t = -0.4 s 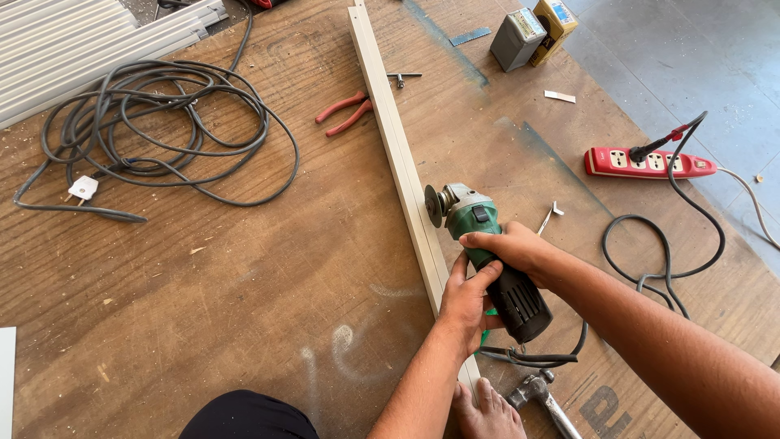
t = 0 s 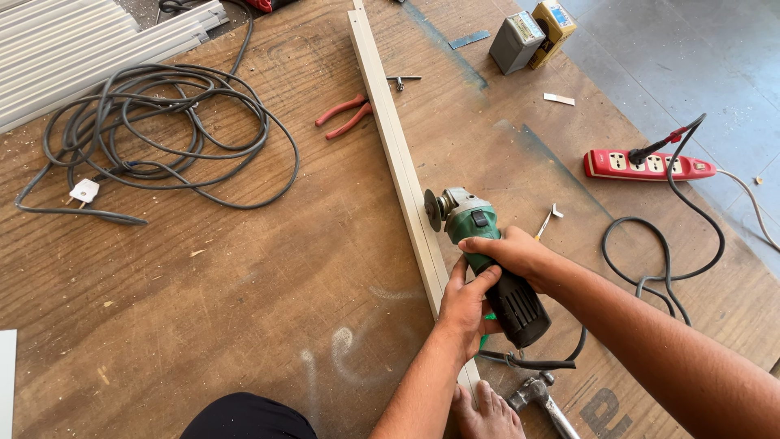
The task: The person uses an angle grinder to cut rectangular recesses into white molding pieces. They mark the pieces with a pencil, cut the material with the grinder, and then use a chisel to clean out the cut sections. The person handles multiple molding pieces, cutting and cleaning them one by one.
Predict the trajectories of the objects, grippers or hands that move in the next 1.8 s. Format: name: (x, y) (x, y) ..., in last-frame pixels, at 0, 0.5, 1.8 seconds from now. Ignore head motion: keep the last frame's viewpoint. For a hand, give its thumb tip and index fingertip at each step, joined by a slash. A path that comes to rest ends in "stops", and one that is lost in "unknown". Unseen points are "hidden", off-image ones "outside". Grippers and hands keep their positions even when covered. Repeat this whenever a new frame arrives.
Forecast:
green and black angle grinder: (487, 259) (509, 242) (482, 255)
left hand: (496, 267)/(475, 249) (520, 252)/(493, 227) (489, 261)/(473, 242)
right hand: (463, 244)/(485, 260) (487, 219)/(502, 233) (458, 238)/(480, 252)

